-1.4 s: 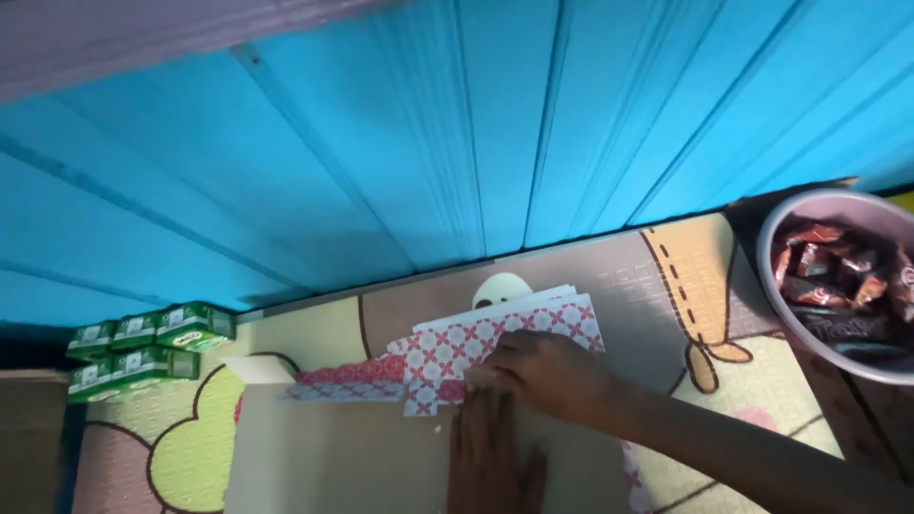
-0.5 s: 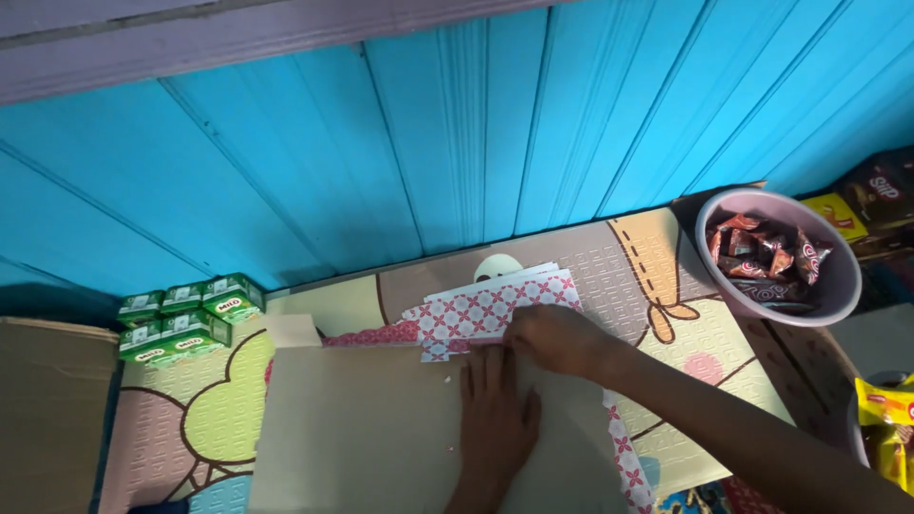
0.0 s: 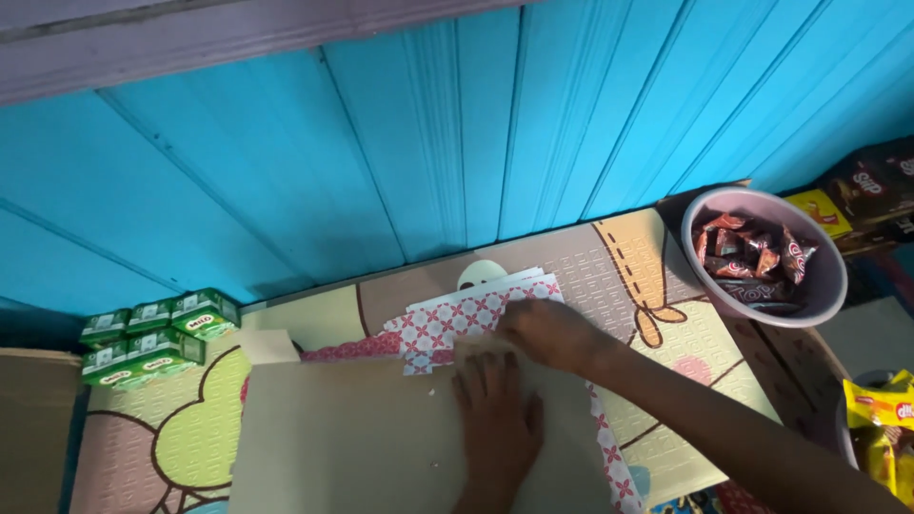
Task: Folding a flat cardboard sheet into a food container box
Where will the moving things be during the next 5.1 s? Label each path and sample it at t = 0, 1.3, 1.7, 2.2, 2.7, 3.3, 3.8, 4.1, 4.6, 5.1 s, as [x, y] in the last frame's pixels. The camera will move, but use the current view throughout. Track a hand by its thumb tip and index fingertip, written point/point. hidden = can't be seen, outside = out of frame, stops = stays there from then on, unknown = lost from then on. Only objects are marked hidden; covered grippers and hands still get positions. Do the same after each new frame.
grey cardboard box blank with red floral print: [416, 451] [416, 446] [414, 444] [413, 441] [413, 440] [415, 436] [415, 433] stops
left hand: [537, 399]/[510, 356] [544, 403]/[525, 357] [561, 399]/[527, 354] [564, 396]/[535, 353] [570, 397]/[537, 352] [570, 401]/[541, 351] [570, 404]/[539, 353] [564, 406]/[534, 357] [554, 402]/[510, 360] [543, 411]/[504, 359]
right hand: [502, 333]/[500, 339] [526, 345]/[526, 347] [529, 344]/[523, 349] [547, 339]/[530, 338] [535, 347]/[526, 353] [542, 341]/[534, 353] [552, 340]/[529, 341] [540, 348]/[536, 354] [525, 338]/[516, 335] [513, 354]/[509, 351]

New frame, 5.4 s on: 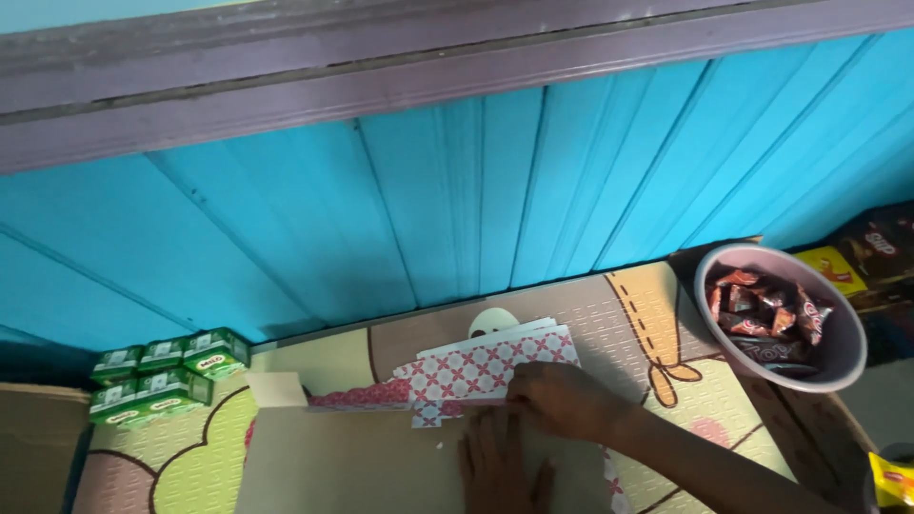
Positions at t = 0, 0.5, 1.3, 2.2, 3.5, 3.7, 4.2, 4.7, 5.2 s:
grey cardboard box blank with red floral print: [427, 485] [428, 468] [428, 469] [426, 497] [428, 504] stops
right hand: [515, 406]/[509, 404] [496, 411]/[486, 412] [481, 406]/[502, 411] [527, 397]/[519, 403] [545, 406]/[539, 409] [546, 399]/[543, 406] [553, 407]/[554, 413] [536, 414]/[530, 415] [511, 416]/[524, 416]

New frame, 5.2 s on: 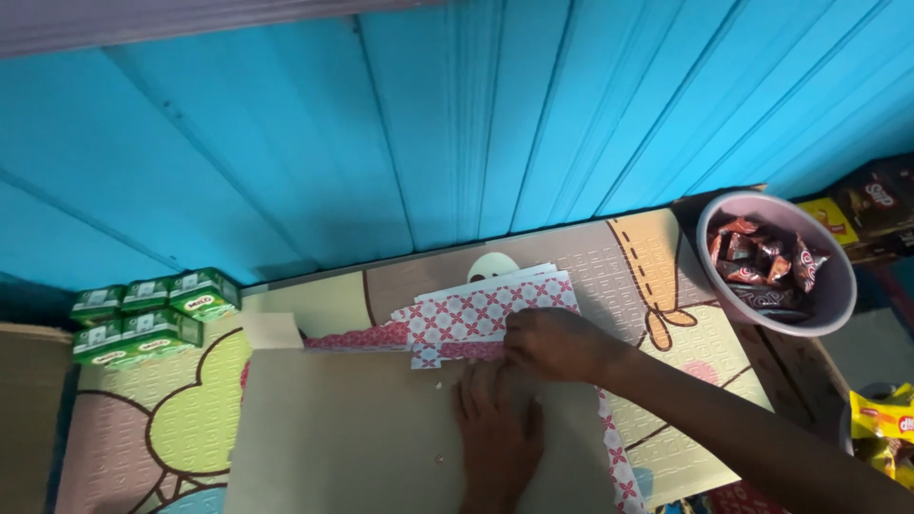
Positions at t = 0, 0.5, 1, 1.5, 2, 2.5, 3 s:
right hand: [505, 359]/[517, 360] [498, 354]/[479, 354] [497, 350]/[490, 344] [512, 342]/[519, 334] [533, 344]/[539, 334] [554, 336]/[547, 349] [564, 341]/[564, 340]

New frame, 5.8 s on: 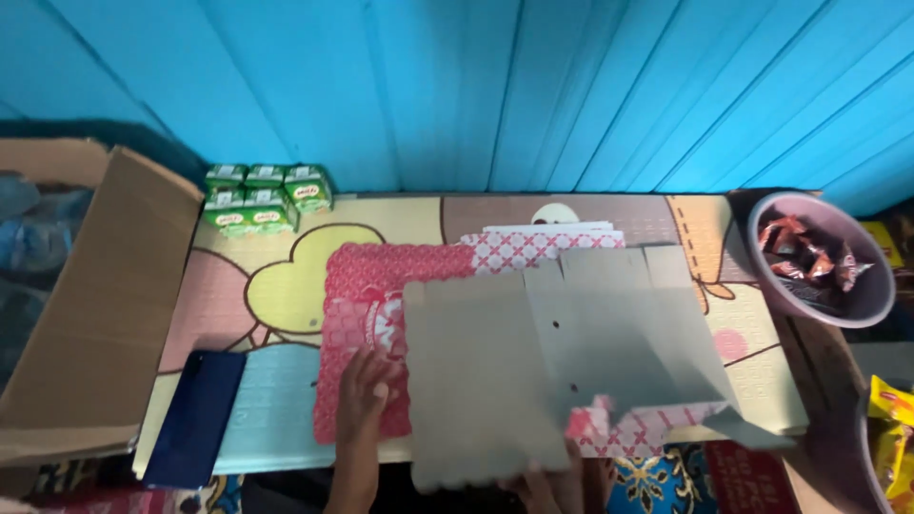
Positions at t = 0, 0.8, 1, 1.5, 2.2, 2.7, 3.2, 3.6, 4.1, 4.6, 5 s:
grey cardboard box blank with red floral print: [557, 357] [570, 330] [577, 332] [594, 336] [612, 332] [617, 331] [618, 329] [619, 330] [624, 326] stops
left hand: [384, 388]/[370, 351] [488, 416]/[486, 411] [500, 409]/[500, 399] [536, 420]/[526, 431] [565, 415]/[558, 427] [575, 413]/[567, 426] [571, 418]/[576, 418] [575, 417]/[582, 417] [575, 422]/[592, 414] [584, 419]/[595, 419] [589, 421]/[598, 418]
right hand: [526, 464]/[556, 431] [556, 417]/[561, 401] [583, 404]/[553, 427] [604, 411]/[576, 451] [617, 408]/[590, 459] [615, 409]/[588, 461] [612, 413]/[583, 464] [605, 414]/[571, 466] [606, 416]/[582, 469] [600, 420]/[575, 473] [597, 425]/[568, 477]

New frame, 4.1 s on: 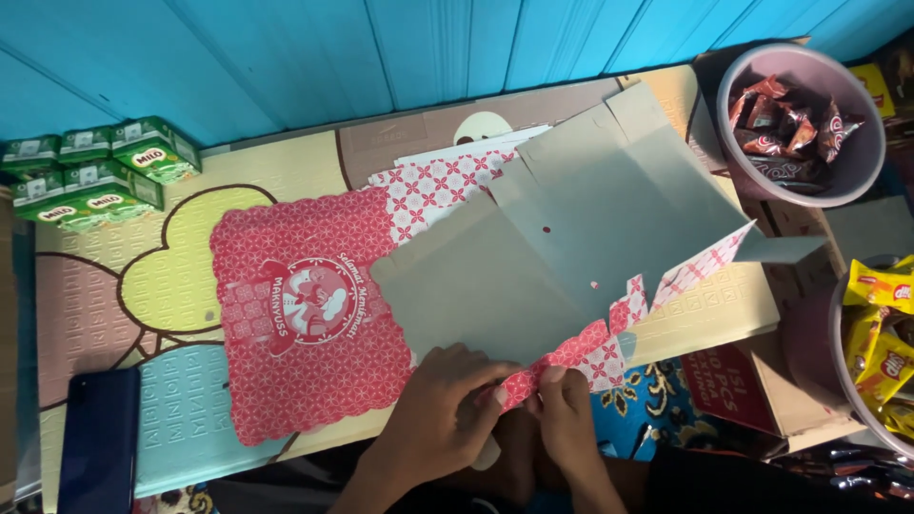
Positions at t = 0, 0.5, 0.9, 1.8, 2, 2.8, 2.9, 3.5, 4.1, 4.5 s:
grey cardboard box blank with red floral print: [564, 258] [567, 257] [570, 255] [572, 254] [571, 255] [570, 258] [569, 259] [560, 265] [547, 267] [544, 265]
left hand: [506, 390]/[528, 373] [514, 387]/[533, 377] [520, 387]/[536, 376] [510, 378]/[535, 364] [508, 377]/[535, 364] [493, 374]/[529, 364] [492, 372]/[527, 362] [461, 358]/[476, 347] [454, 359]/[450, 292] [497, 337]/[511, 268]
right hand: [553, 360]/[536, 414] [548, 364]/[529, 418] [545, 370]/[523, 422] [530, 378]/[514, 430] [523, 380]/[512, 430] [490, 403]/[516, 435] [487, 403]/[510, 432] [488, 384]/[497, 445] [487, 453]/[481, 440] [489, 462]/[513, 393]

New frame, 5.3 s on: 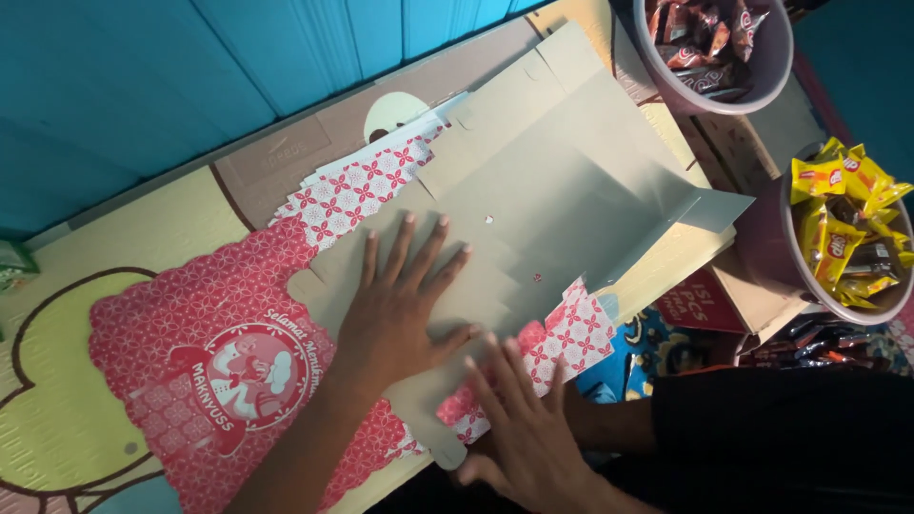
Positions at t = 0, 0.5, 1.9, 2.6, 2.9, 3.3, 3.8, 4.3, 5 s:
grey cardboard box blank with red floral print: [507, 253] [508, 254] [509, 251] [510, 251] [507, 251] [506, 251] [490, 243] [476, 233] [474, 227]
left hand: [478, 323]/[469, 247] [466, 310]/[470, 247] [456, 302]/[469, 249] [458, 300]/[468, 248] [455, 302]/[467, 250] [455, 301]/[466, 248] [432, 286]/[422, 232] [417, 276]/[403, 223] [421, 272]/[403, 217]
right hand: [457, 477]/[471, 364] [480, 497]/[504, 397] [477, 477]/[502, 394] [486, 480]/[501, 391] [455, 454]/[464, 358] [485, 479]/[498, 391] [456, 463]/[465, 373] [430, 435]/[444, 353] [509, 327]/[477, 337]

